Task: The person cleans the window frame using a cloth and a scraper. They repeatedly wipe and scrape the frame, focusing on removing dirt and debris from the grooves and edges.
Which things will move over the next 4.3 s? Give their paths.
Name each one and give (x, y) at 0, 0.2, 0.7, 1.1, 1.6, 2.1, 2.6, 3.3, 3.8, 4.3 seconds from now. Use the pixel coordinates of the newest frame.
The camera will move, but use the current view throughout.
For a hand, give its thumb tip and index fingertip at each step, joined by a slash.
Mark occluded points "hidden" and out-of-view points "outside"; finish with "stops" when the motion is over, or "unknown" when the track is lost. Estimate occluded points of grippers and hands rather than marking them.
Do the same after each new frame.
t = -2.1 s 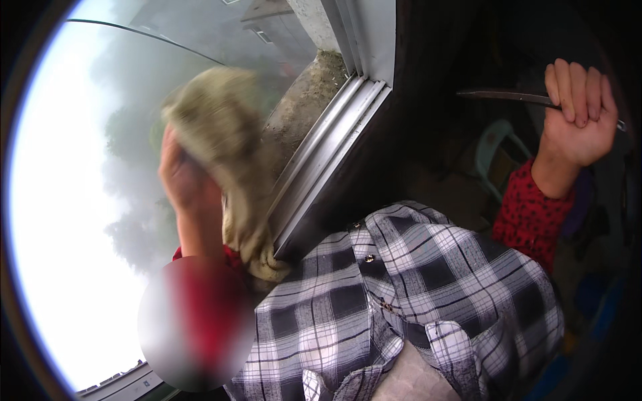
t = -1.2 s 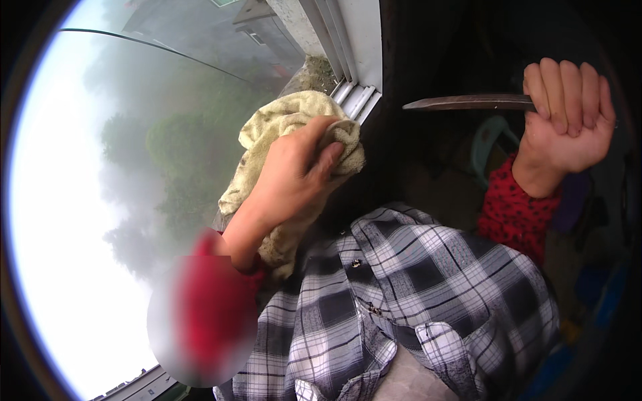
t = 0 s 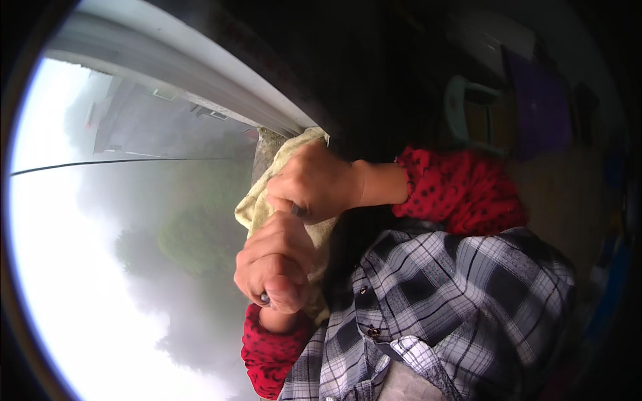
pale yellow cloth: (281, 190) (299, 246) (308, 231) (300, 200) (284, 186) (303, 243) (270, 277) (276, 262) (248, 338) (179, 293)
long thin metal scraper: (297, 213) (269, 223) (291, 199) (288, 247) (301, 227) (288, 212) (287, 202) (286, 192) (229, 275) hidden
left hand: (267, 280)/(288, 272) (182, 261)/(237, 291) (237, 247)/(267, 257) (220, 246)/(243, 292) (308, 260)/(302, 268) (239, 225)/(269, 250) (253, 148)/(274, 181) (312, 294)/(283, 280) (209, 371)/(203, 365) (107, 352)/(99, 326)
right hand: (282, 204)/(290, 202) (255, 213)/(272, 212) (282, 197)/(279, 194) (273, 265)/(274, 256) (278, 230)/(291, 225) (269, 214)/(272, 208) (292, 240)/(278, 235) (304, 248)/(297, 234) (222, 318)/(221, 306) (144, 188)/(155, 182)

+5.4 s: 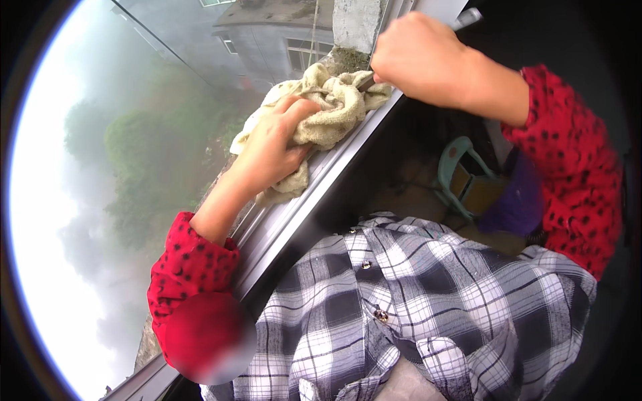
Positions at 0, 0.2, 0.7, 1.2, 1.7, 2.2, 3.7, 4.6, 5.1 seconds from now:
pale yellow cloth: (323, 115) (303, 133) (241, 200) (131, 113) (190, 94) (170, 70) (226, 51) (322, 14) (296, 90)
long thin metal scraper: (406, 58) (384, 62) (318, 112) (213, 17) outside (358, 40) (293, 98) (339, 54) (314, 105)
left hand: (312, 144)/(319, 109) (293, 171)/(290, 136) (191, 191)/(203, 177) (67, 130)/(77, 113) (152, 74)/(149, 86) (119, 62)/(132, 54) outside (346, 124)/(296, 44) (230, 165)/(225, 100)
right hand: (376, 75)/(396, 67) (381, 73)/(386, 64) (299, 177)/(296, 152) (219, 22)/(223, 38) outside (362, 43)/(357, 57) (306, 99)/(299, 104) (341, 8)/outside (323, 129)/(330, 78)

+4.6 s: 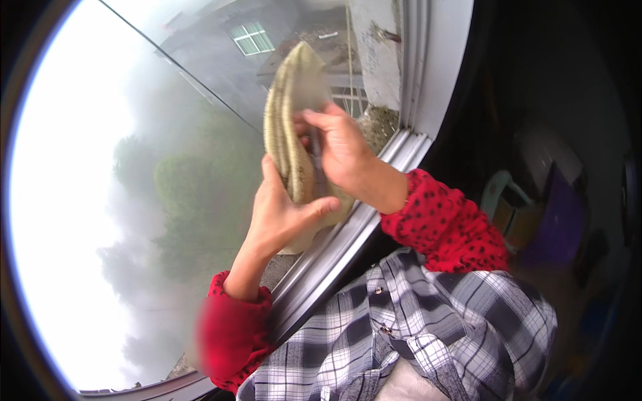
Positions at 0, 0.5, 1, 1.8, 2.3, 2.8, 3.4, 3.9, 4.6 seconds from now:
pale yellow cloth: (293, 135) (282, 193) (325, 198) (355, 203) (346, 217) (310, 252) (266, 192) (321, 163) (285, 224)
long thin metal scraper: (315, 145) (307, 195) hidden hidden hidden hidden hidden (381, 146) (334, 203)
left hand: (332, 198)/(283, 145) (263, 243)/(249, 202) (318, 223)/(312, 187) (336, 255)/(341, 227) (350, 238)/(344, 210) (313, 284)/(315, 256) (342, 99)/(306, 124) (411, 115)/(380, 104) (300, 170)/(282, 196)
right hand: (305, 109)/(294, 96) (318, 207)/(311, 178) (324, 196)/(316, 181) (328, 234)/(335, 223) (339, 231)/(329, 208) (293, 276)/(286, 246) (306, 169)/(291, 169) (357, 190)/(336, 185) (318, 241)/(291, 248)

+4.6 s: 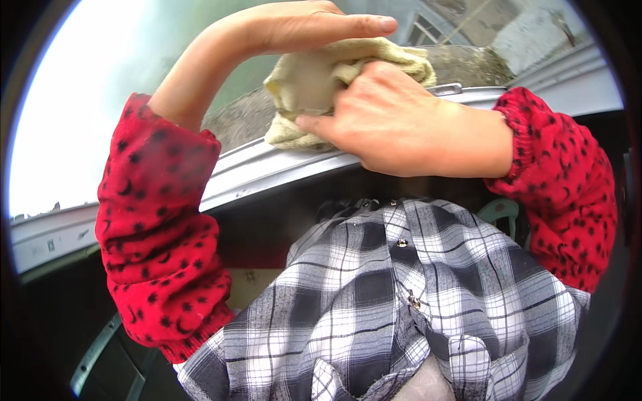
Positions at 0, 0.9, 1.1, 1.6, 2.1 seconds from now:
pale yellow cloth: (323, 85) (388, 44) (392, 67) (302, 64) (262, 62)
long thin metal scraper: (401, 98) (455, 95) hidden hidden hidden
left hand: (391, 27)/(337, 55) (368, 47)/(372, 12) (353, 117)/(370, 60) (289, 125)/(282, 68) (257, 131)/(233, 82)
right hand: (351, 132)/(309, 123) (395, 115)/(371, 100) (386, 132)/(380, 123) (296, 121)/(297, 111) (283, 118)/(278, 106)

